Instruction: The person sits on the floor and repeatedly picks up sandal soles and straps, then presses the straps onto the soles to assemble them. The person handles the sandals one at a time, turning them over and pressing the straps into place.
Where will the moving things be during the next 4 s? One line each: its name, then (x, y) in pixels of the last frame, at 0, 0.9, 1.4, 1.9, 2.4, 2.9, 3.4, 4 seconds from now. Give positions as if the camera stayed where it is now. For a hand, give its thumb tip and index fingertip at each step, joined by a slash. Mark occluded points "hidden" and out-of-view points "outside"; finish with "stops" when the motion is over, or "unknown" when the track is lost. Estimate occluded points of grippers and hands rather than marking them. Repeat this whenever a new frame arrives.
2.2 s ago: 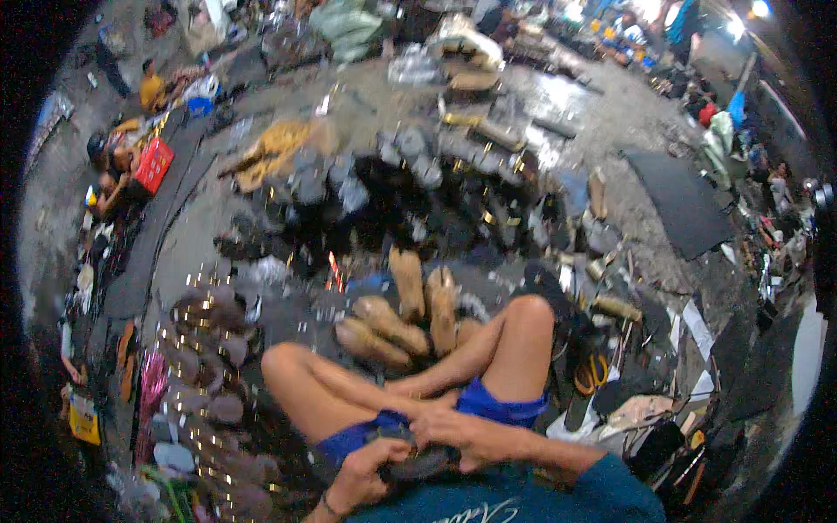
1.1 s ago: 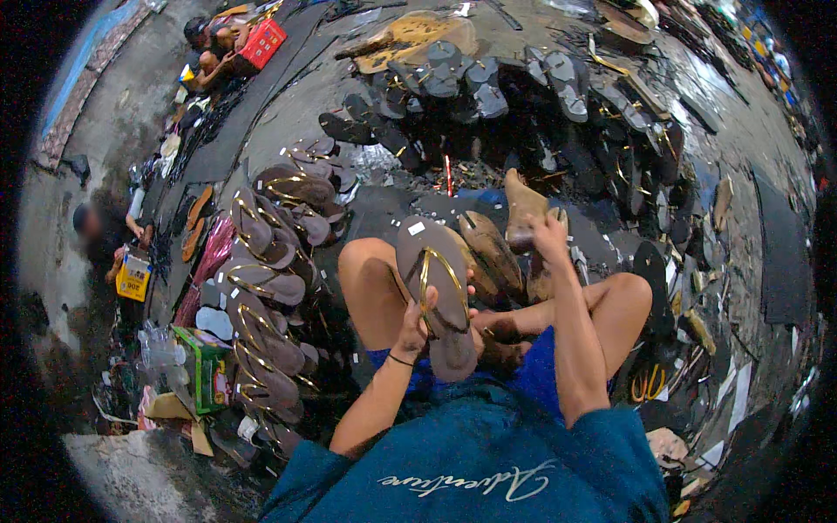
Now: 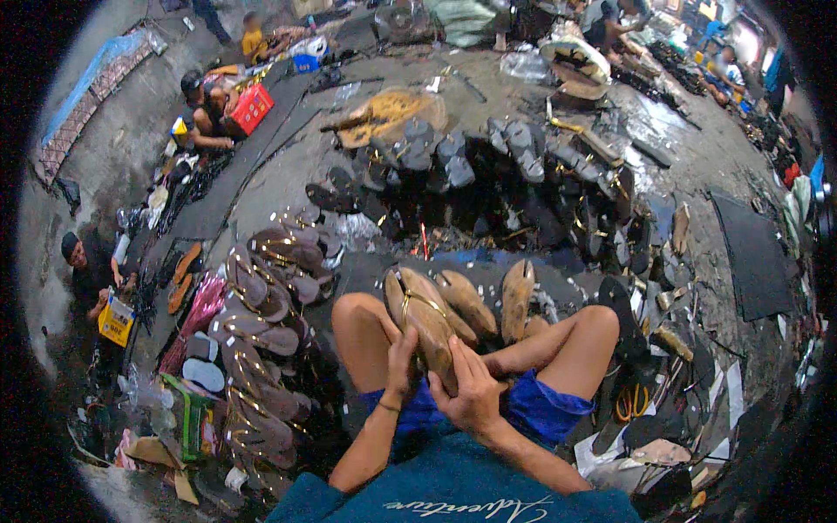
brown sandal with gold straps: (416, 327) (432, 368) (436, 392) (441, 379) (431, 337) (507, 398) (508, 390) (498, 352)
wooden shoe last: (428, 327) (431, 374) (421, 401) (429, 392) (441, 343) (528, 417) (529, 409) (529, 387)
left hand: (406, 338)/(418, 322) (417, 386)/(413, 366) (425, 418)/(421, 396) (416, 399)/(423, 376) (491, 404)/(421, 329) (477, 423)/(477, 436) (463, 437)/(463, 452) (451, 417)/(448, 380)
right hand: (435, 379)/(454, 341) (468, 406)/(461, 385) (471, 420)/(464, 430) (464, 411)/(451, 405) (481, 439)/(481, 355) (563, 440)/(521, 406) (561, 449)/(515, 405) (499, 418)/(515, 358)

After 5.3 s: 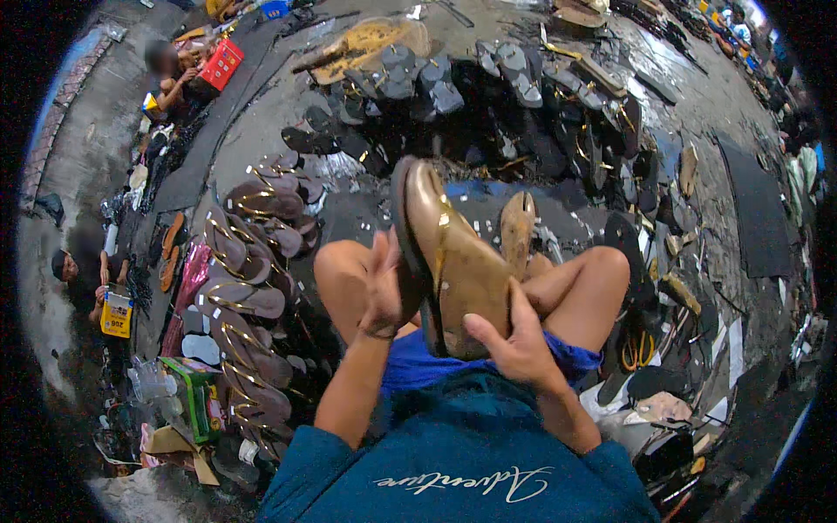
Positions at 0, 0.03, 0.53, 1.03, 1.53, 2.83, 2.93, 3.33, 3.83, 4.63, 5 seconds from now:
brown sandal with gold straps: (417, 259) (412, 258) (395, 231) (464, 293) (430, 358) (265, 210) (262, 202) stops
brown sandal with gold straps: (309, 141) (309, 141) (309, 141) (309, 141) (309, 141) (309, 141) (309, 141) (302, 139) (317, 167) (468, 325) (458, 397)
wooden shoe last: (460, 268) (453, 264) (491, 262) (493, 242) (494, 223) stops
left hand: (392, 258)/(436, 242) (384, 227)/(442, 220) (340, 185)/(402, 176) (434, 243)/(489, 252) (421, 382)/(431, 356) (282, 188)/(265, 179) (314, 168)/(301, 158) (335, 152)/(326, 130) (355, 164)/(359, 162) (458, 348)/(469, 290) (447, 412)/(457, 373)
right hand: (468, 326)/(492, 275) (463, 318)/(488, 270) (502, 287)/(513, 255) (465, 229)/(466, 214) (476, 377)/(456, 356) (482, 261)/(484, 245) (471, 255)/(473, 239) (491, 269)/(487, 256) (478, 247)/(477, 240) (498, 333)/(492, 310) (492, 407)/(469, 380)

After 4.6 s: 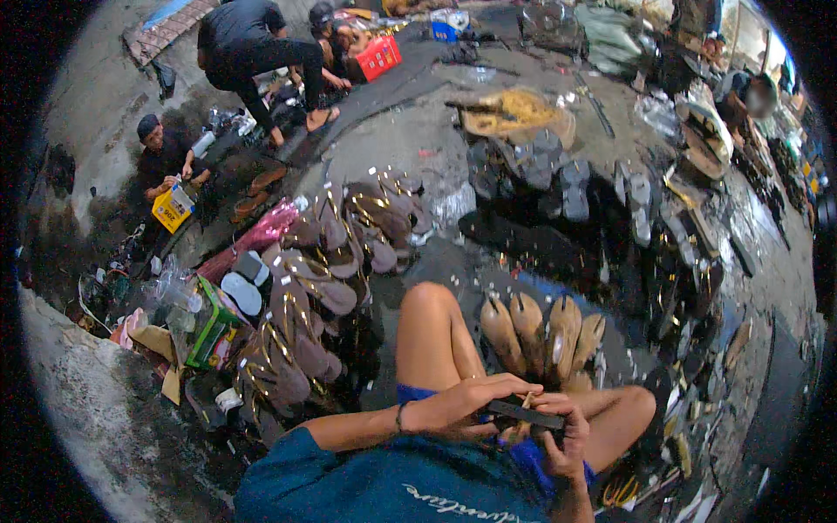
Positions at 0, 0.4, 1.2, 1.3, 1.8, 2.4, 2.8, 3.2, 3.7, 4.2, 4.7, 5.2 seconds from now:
brown sandal with gold straps: (523, 416) (485, 467) (480, 396) (475, 404) (477, 400) (476, 349) (456, 376) (493, 351) (486, 358) (489, 417) (487, 420) (485, 367)
wooden shoe last: (562, 336) (562, 336) (562, 336) (562, 336) (560, 318) (534, 393) (469, 379) (501, 346) (488, 360) (464, 425) (453, 430) (487, 369)
left hand: (504, 430)/(536, 388) (459, 475)/(488, 449) (473, 384)/(470, 365) (480, 387)/(480, 373) (481, 407)/(496, 381) (471, 330)/(491, 326) (430, 358)/(486, 369) (468, 348)/(499, 343) (464, 359)/(502, 332) (414, 447)/(463, 400) (404, 485)/(447, 419) (499, 416)/(469, 344)
right hand: (536, 431)/(542, 411) (498, 487)/(496, 458) (487, 427)/(527, 367) (485, 431)/(516, 378) (548, 339)/(571, 313) (558, 432)/(546, 415) (462, 416)/(494, 388) (486, 412)/(522, 381) (475, 440)/(540, 391) (494, 455)/(494, 436) (496, 476)/(470, 465) (472, 457)/(522, 411)

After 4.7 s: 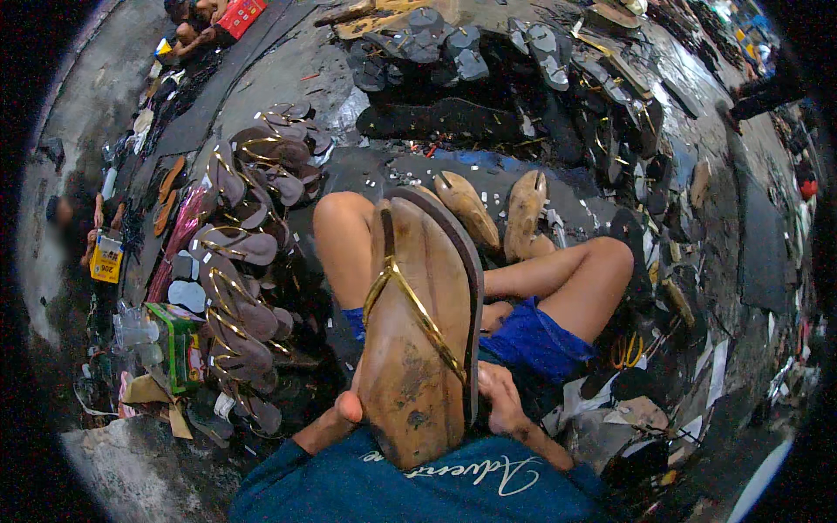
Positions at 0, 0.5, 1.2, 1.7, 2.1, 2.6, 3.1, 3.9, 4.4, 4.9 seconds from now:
brown sandal with gold straps: (434, 314) (405, 253) (515, 327) (508, 328) (519, 315) (481, 285) (479, 291) (448, 225) (457, 228) (249, 217)
wooden shoe last: (412, 337) (419, 261) (534, 351) (530, 354) (538, 352) (494, 314) (491, 290) (484, 237) (513, 201) (515, 190)
left hand: (371, 421)/(400, 327) (440, 305)/(389, 236) (479, 342)/(465, 359) (452, 373)/(434, 397) (455, 368)/(464, 383) (438, 332)/(431, 296) (434, 332)/(436, 310) (409, 184)/(471, 183) (430, 185)/(480, 191) (264, 244)/(242, 232)
right hand: (478, 375)/(448, 371) (444, 361)/(475, 291) (568, 384)/(525, 330) (562, 401)/(519, 345) (568, 411)/(528, 343) (449, 332)/(479, 289) (449, 331)/(501, 291) (479, 307)/(516, 250) (510, 219)/(524, 189) (450, 155)/(465, 120)

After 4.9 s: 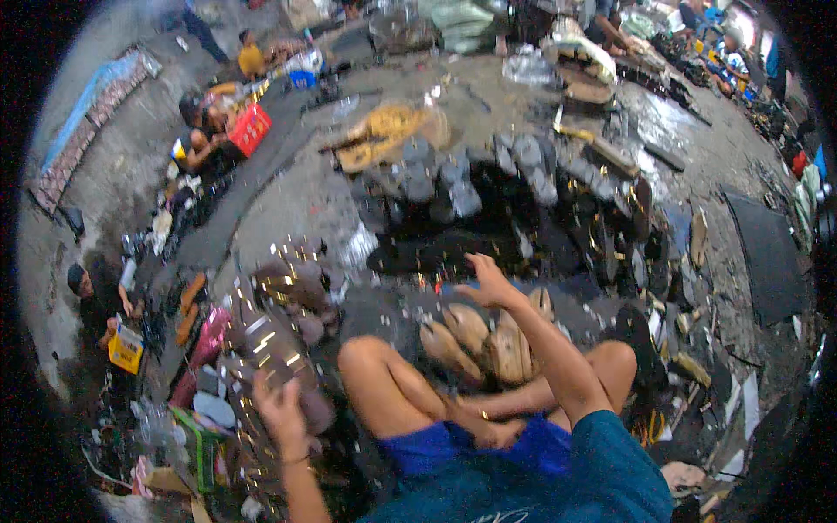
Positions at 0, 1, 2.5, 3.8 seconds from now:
brown sandal with gold straps: (277, 360) (266, 382) stops
brown sandal with gold straps: (473, 250) (435, 409) (442, 429) (433, 387)
wooden shoe last: (449, 350) (449, 350) (449, 350) (438, 388)
left hand: (293, 383)/(270, 369) (437, 423)/(433, 408) (452, 445)/(460, 415) (412, 390)/(443, 379)
right hand: (457, 290)/(468, 252) (466, 416)/(471, 403) (491, 341)/(496, 314) (447, 436)/(467, 402)

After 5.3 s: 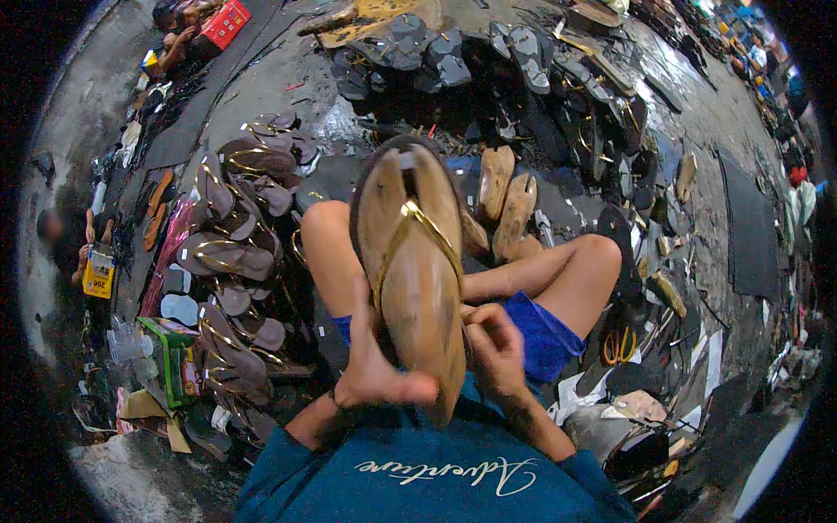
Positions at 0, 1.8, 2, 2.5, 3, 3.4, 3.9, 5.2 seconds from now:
brown sandal with gold straps: (405, 261) (488, 275) (450, 283) (412, 238) (323, 223) (414, 227) (294, 132) (294, 132)
dark sandal with gold straps: (400, 138) (400, 138) (400, 138) (400, 138) (400, 138) (400, 138) (400, 138) (427, 360)
wooden shoe last: (416, 281) (505, 323) (493, 310) (460, 274) (442, 249) (410, 207) stops
left hand: (434, 392)/(391, 261) (438, 346)/(435, 304) (422, 337)/(414, 306) (394, 301)/(406, 270) (290, 203)/(338, 177) (400, 233)/(434, 227) (323, 144)/(309, 148) (416, 375)/(426, 349)
right hand: (457, 341)/(454, 323) (476, 344)/(490, 297) (425, 338)/(442, 298) (465, 317)/(490, 252) (451, 256)/(457, 238) (444, 189)/(441, 179) (420, 172)/(421, 155) (464, 380)/(447, 344)

